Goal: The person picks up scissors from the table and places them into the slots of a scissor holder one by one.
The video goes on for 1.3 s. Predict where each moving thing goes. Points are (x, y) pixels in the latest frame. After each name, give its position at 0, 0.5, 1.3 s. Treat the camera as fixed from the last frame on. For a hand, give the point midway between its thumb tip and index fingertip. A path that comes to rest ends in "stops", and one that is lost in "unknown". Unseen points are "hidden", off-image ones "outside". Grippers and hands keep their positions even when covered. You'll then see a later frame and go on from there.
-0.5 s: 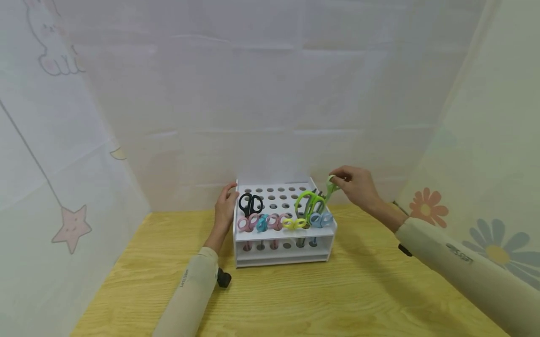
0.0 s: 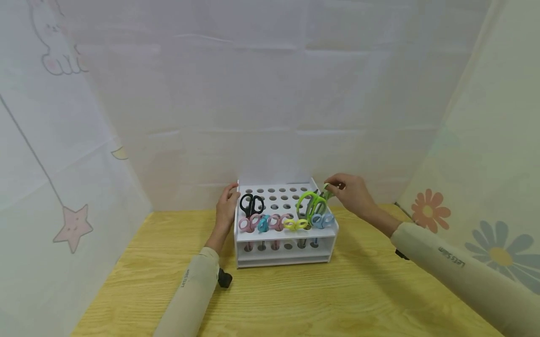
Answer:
right hand: (332, 186) (326, 195) (323, 198)

